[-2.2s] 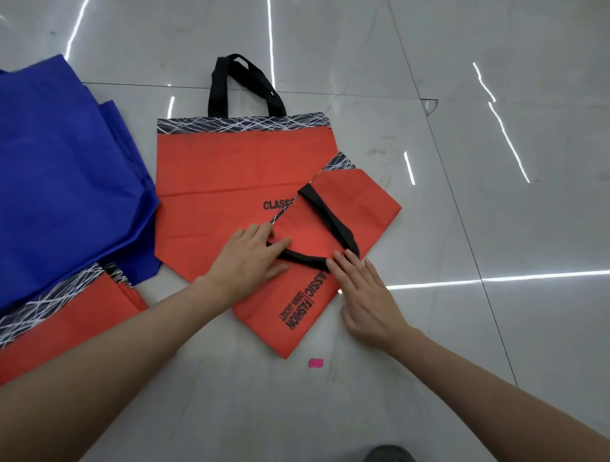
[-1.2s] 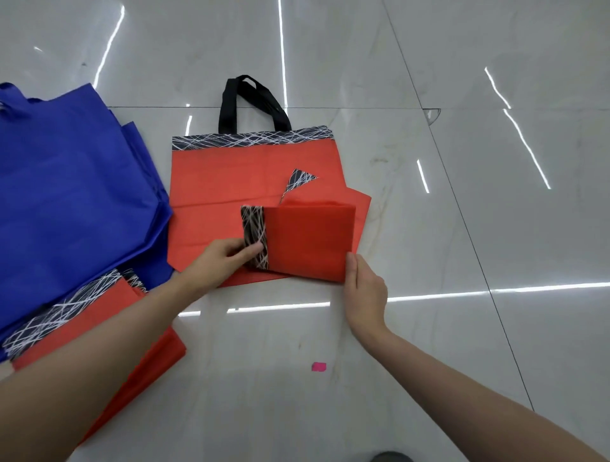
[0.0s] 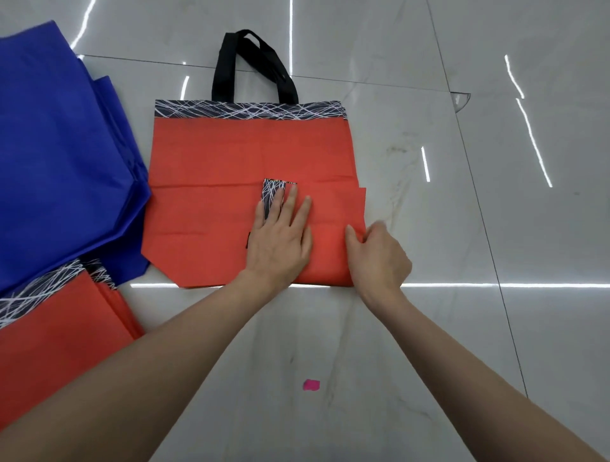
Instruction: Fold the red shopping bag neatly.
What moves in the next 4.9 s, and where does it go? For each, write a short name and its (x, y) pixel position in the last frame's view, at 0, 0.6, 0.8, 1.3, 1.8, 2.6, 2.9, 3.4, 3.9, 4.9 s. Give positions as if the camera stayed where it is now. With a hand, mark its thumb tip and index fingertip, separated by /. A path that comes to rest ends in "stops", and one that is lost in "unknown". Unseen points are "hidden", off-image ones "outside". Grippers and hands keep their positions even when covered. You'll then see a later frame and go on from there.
red shopping bag with patterned trim: (315, 233) (308, 233) (310, 231) (312, 235) (308, 245) (71, 326) (75, 346) (107, 328) (64, 326) (64, 326)
red shopping bag with patterned trim: (238, 186) (238, 186) (238, 186) (238, 186) (238, 186) (238, 186) (238, 186) (238, 186) (238, 186) (317, 246)
left hand: (307, 227)/(304, 204) (301, 242)/(291, 207) (302, 242)/(290, 208) (297, 254)/(284, 214) (282, 254)/(259, 214) outside (1, 363)/outside (45, 347)/(16, 339) (136, 303)/(132, 271) (232, 303)/(253, 288)
right hand: (355, 226)/(370, 234) (318, 217)/(325, 192) (315, 237)/(341, 205) (329, 193)/(343, 190) (327, 197)/(342, 209) (117, 295)/(110, 314) (77, 304)/(80, 261) (92, 284)/(90, 252) (207, 271)/(226, 232) (400, 318)/(387, 293)

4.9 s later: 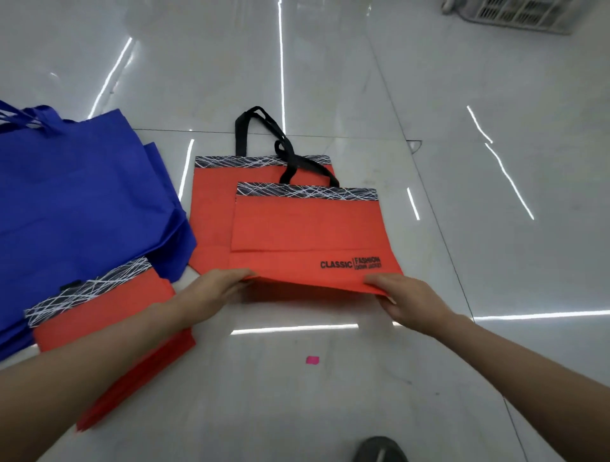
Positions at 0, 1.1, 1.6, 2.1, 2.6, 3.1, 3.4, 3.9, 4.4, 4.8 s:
red shopping bag with patterned trim: (310, 243) (311, 254) (316, 251) (316, 257) (322, 303) (318, 303) (315, 302) (322, 306) (324, 299) (320, 284)
left hand: (252, 283)/(265, 279) (286, 256)/(277, 232) (294, 260)/(295, 242) (296, 265)/(291, 238) (325, 317)/(323, 296) (293, 293)/(285, 267) (292, 292)/(284, 265) (285, 288)/(282, 266) (286, 284)/(282, 266) (284, 289)/(268, 256)
right hand: (377, 298)/(366, 282) (385, 264)/(395, 275) (297, 254)/(298, 236) (363, 262)/(370, 243) (346, 304)/(344, 283) (346, 302)/(346, 279) (324, 296)/(320, 273) (334, 246)/(351, 226) (355, 231)/(342, 213) (319, 335)/(324, 300)

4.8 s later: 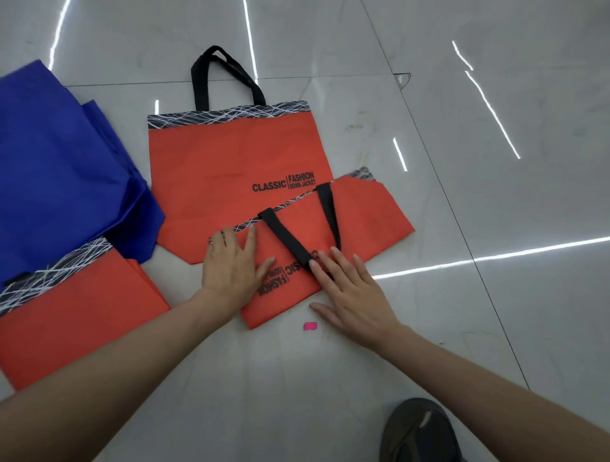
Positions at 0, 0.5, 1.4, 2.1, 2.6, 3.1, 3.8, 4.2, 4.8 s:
red shopping bag with patterned trim: (310, 246) (299, 217) (303, 206) (306, 186) (284, 224) (294, 223) (112, 275) (113, 309) (72, 303)
left hand: (270, 255)/(249, 222) (210, 255)/(236, 226) (261, 233)/(265, 231) (276, 186)/(241, 193) (265, 205)/(254, 179) (292, 226)/(275, 203) (83, 269)/(37, 236) (76, 312)/(53, 309) (152, 229)/(136, 218)
right hand: (314, 300)/(316, 263) (334, 277)/(323, 253) (339, 233)/(342, 240) (343, 193)/(346, 213) (293, 214)/(295, 193) (320, 199)/(322, 182) (135, 230)/(139, 192) (127, 285)/(140, 278) (215, 212)/(223, 193)

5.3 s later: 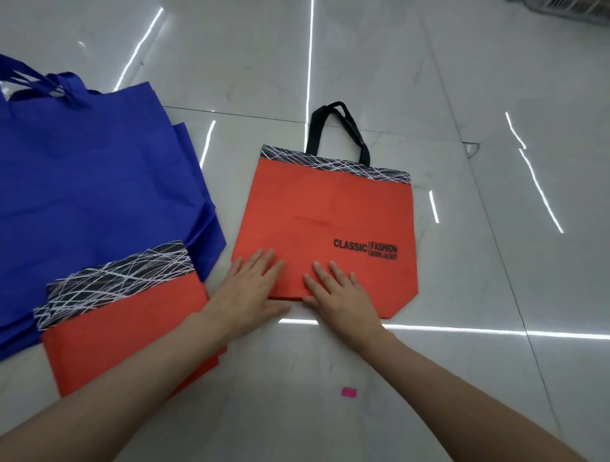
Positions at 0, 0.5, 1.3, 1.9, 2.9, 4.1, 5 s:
red shopping bag with patterned trim: (329, 231) (359, 272) (336, 264) (335, 266) (335, 273) (334, 276) (348, 260)
left hand: (298, 302)/(286, 252) (277, 303)/(301, 278) (265, 252)/(242, 238) (267, 269)/(273, 243) (288, 262)/(279, 234) (302, 264)/(298, 245) (302, 274)/(295, 255)
right hand: (305, 293)/(311, 285) (377, 348)/(370, 317) (416, 267)/(419, 292) (417, 265)/(441, 266) (375, 256)/(373, 233) (342, 197)/(352, 193) (378, 296)/(352, 265)

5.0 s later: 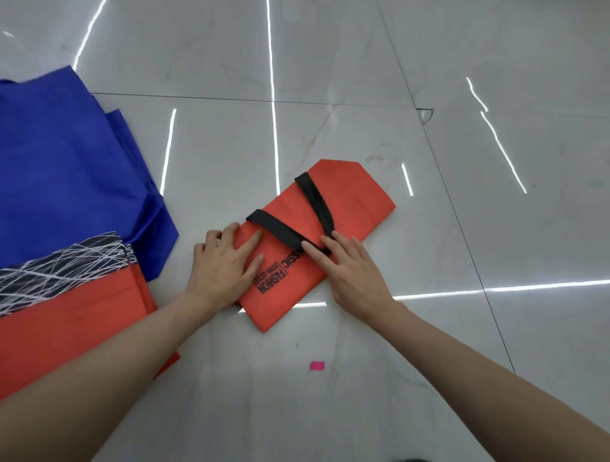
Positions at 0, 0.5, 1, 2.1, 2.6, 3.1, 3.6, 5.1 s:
red shopping bag with patterned trim: (307, 238) (302, 234) (309, 222) (283, 257) (284, 252) (288, 249) (287, 262) (87, 339)
left hand: (261, 257)/(254, 239) (227, 249)/(245, 244) (263, 241)/(270, 242) (248, 222)/(237, 202) (282, 251)/(255, 229) (287, 264)/(263, 239) (250, 248)/(255, 231) (45, 353)/(42, 366)
right hand: (340, 270)/(312, 242) (332, 275)/(322, 250) (339, 249)/(355, 273) (276, 231)/(270, 212) (282, 229)/(275, 209) (299, 237)/(295, 213) (312, 236)/(315, 218) (102, 314)/(114, 281)

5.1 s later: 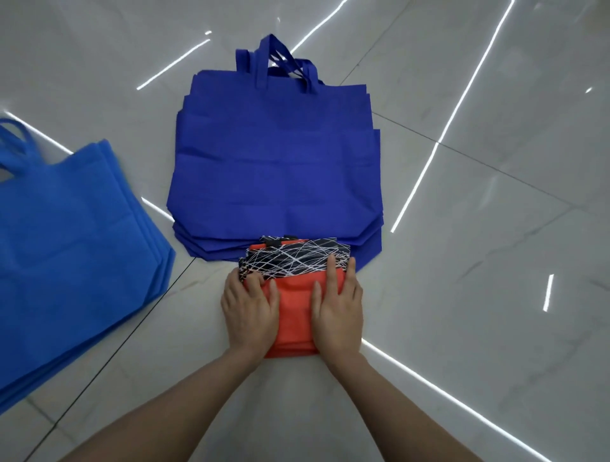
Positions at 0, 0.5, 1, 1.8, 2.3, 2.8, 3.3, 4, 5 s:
red shopping bag with patterned trim: (295, 291) (289, 309) (297, 300) (286, 312) (277, 327) (243, 330) outside outside outside
stack of folded red bags: (294, 351) (286, 373) (303, 269) (289, 282) (278, 335) (246, 337) outside outside outside
left hand: (273, 284)/(261, 288) (275, 295)/(262, 280) (286, 279)/(270, 227) (244, 232)/(253, 251) (250, 290)/(228, 291) (198, 302)/(196, 318) outside outside outside
right hand: (316, 281)/(327, 260) (312, 291)/(330, 285) (318, 292)/(346, 249) (341, 265)/(335, 268) (313, 237)/(308, 263) (242, 291)/(254, 269) outside/(19, 415) outside outside

